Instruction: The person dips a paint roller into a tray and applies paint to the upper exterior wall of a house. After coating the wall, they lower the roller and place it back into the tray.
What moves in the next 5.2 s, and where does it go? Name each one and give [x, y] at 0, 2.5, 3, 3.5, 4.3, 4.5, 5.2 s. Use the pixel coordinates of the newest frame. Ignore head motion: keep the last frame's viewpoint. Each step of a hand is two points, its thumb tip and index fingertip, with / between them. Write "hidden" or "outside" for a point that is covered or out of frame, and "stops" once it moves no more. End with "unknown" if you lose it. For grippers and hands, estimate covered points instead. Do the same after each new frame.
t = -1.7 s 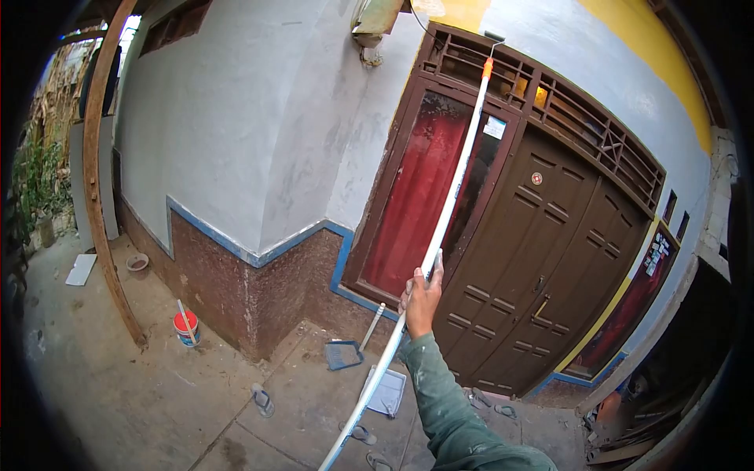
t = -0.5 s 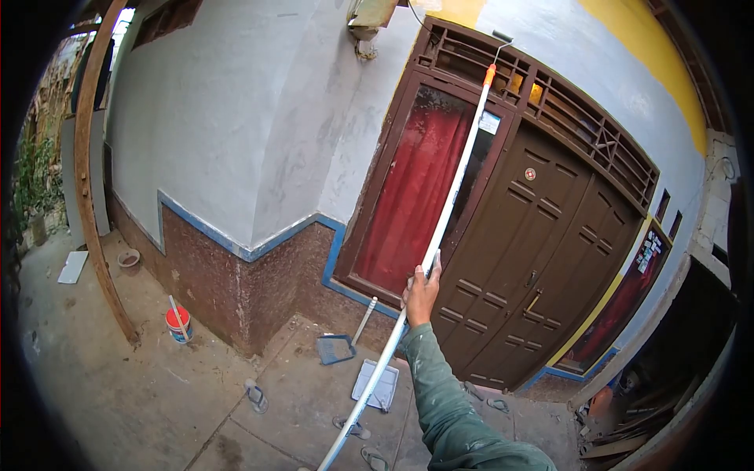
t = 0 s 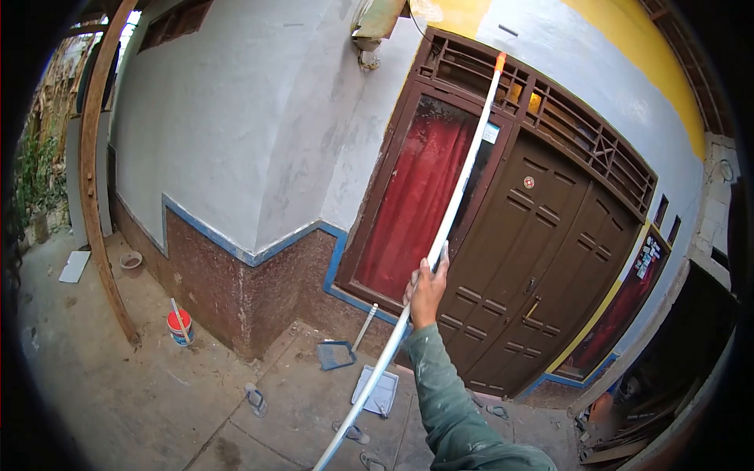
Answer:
paint roller on long white pole: [442, 235] hidden hidden outside outside outside outside

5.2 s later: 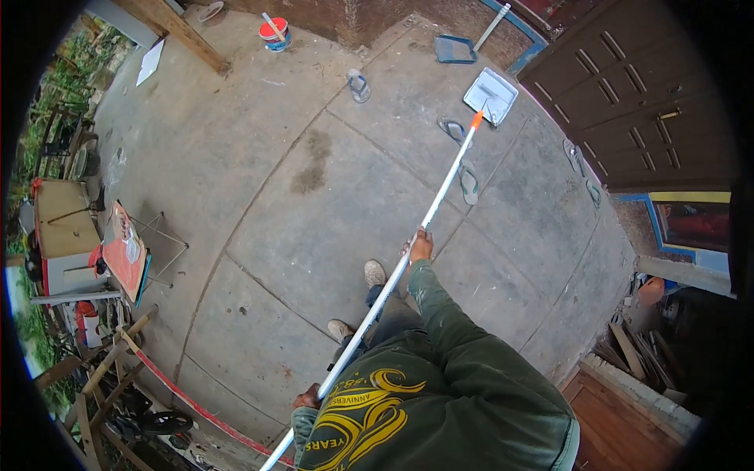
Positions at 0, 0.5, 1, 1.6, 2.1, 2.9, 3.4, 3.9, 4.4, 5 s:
paint roller on long white pole: [413, 245] [421, 236] [422, 234] [412, 249] [404, 258] [400, 263] [412, 235] [408, 239] [394, 260] [394, 259]
left hand: [325, 396]/[319, 389] [348, 367]/[337, 367] [357, 357]/[344, 358] [340, 386]/[330, 390] [331, 394]/[323, 403] [320, 409]/[313, 419] [334, 382]/[324, 387] [331, 381]/[322, 390] [314, 402]/[308, 412] [310, 403]/[307, 413]
right hand: [422, 225]/[419, 227] [432, 210]/[431, 212] [435, 205]/[432, 208] [421, 231]/[417, 234] [412, 238]/[409, 242] [406, 247]/[402, 250] [420, 215]/[416, 221] [417, 216]/[413, 222] [398, 245]/[398, 248] [401, 245]/[400, 251]

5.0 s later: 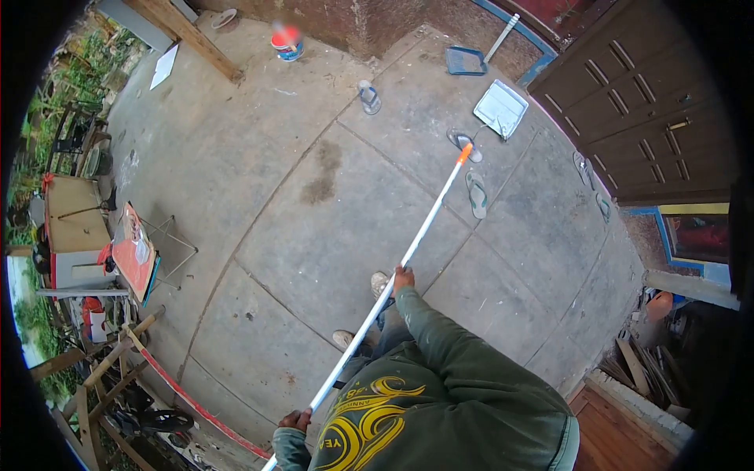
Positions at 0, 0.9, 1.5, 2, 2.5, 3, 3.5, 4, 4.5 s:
paint roller on long white pole: [398, 273] [393, 263] [408, 192] outside hidden hidden hidden hidden hidden
left hand: [309, 410]/[305, 420] [293, 401]/[296, 410] [279, 233]/[281, 235] [292, 158]/[301, 155] [316, 31]/[332, 38] outside outside outside outside
right hand: [406, 259]/[405, 264] [392, 251]/[392, 256] [373, 202]/[379, 207] [334, 46]/[346, 51] unknown

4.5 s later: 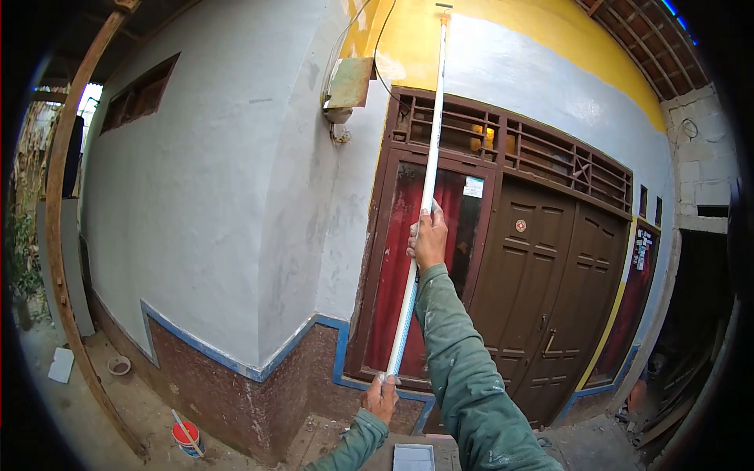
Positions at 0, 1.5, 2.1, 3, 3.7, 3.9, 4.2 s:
paint roller on long white pole: [429, 188] [420, 221] [426, 200] [429, 200] [424, 190] [421, 203] [418, 222]
left hand: [390, 375]/[395, 383] [382, 399]/[387, 406] [390, 375]/[397, 383] [390, 393]/[396, 403] [386, 392]/[394, 401] [381, 410]/[389, 418] [378, 426]/[384, 434]
right hand: [424, 211]/[427, 200] [415, 252]/[417, 240] [423, 211]/[425, 201] [425, 215]/[434, 202] [421, 192]/[430, 178] [417, 223]/[428, 206] [412, 246]/[424, 229]

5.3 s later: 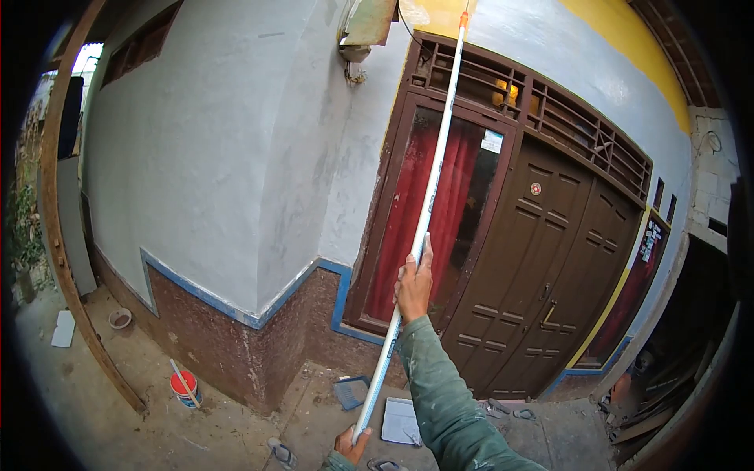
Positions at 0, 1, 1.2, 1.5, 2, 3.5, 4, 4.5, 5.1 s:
paint roller on long white pole: [422, 230] [454, 172] [448, 201] [447, 225] [465, 150] [467, 145] [455, 172] [438, 216] [426, 257]
left hand: [369, 430]/[366, 424] [401, 356]/[406, 369] [392, 388]/[398, 396] [389, 407]/[395, 413] [411, 357]/[417, 368] [408, 379]/[414, 388] [390, 418]/[394, 425] [372, 440]/[375, 439] [355, 458]/[362, 470]
right hand: [411, 256]/[428, 236] [448, 192]/[461, 175] [438, 238]/[452, 217] [439, 264]/[452, 242] [459, 153]/[470, 136] [460, 151]/[470, 135] [448, 190]/[461, 171] [430, 239]/[445, 217] [414, 293]/[431, 270]

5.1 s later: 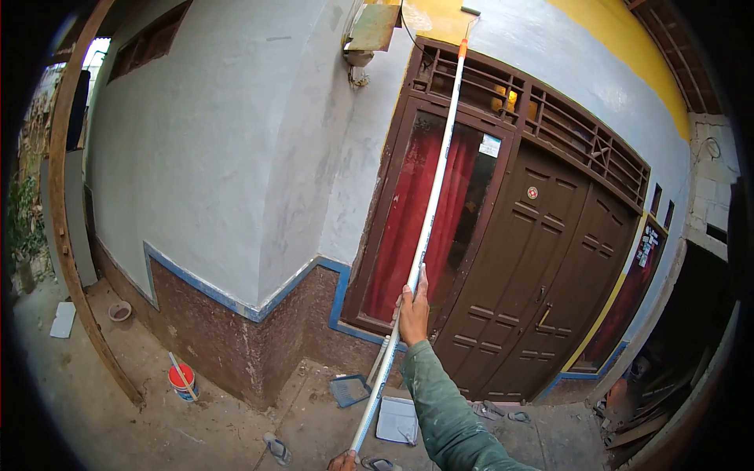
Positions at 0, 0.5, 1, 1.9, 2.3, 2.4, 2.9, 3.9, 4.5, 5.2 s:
paint roller on long white pole: [421, 253] [433, 214] [424, 244] [441, 191] [430, 201] [428, 203] [413, 248] [421, 211] [409, 262] [419, 228]
left hand: [348, 449]/[355, 461] [361, 418]/[371, 429] [350, 450]/[357, 460] [360, 418]/[367, 423] [357, 426]/[364, 432] [353, 431]/[361, 438] [338, 458]/[344, 465] [345, 452]/[348, 458] outside [350, 467]/[346, 462]
right hand: [408, 286]/[425, 265] [425, 231]/[442, 213] [412, 277]/[426, 259] [431, 212]/[445, 195] [422, 221]/[435, 205] [420, 222]/[434, 206] [400, 271]/[416, 255] [412, 229]/[427, 213] [393, 289]/[410, 271] [407, 247]/[423, 231]

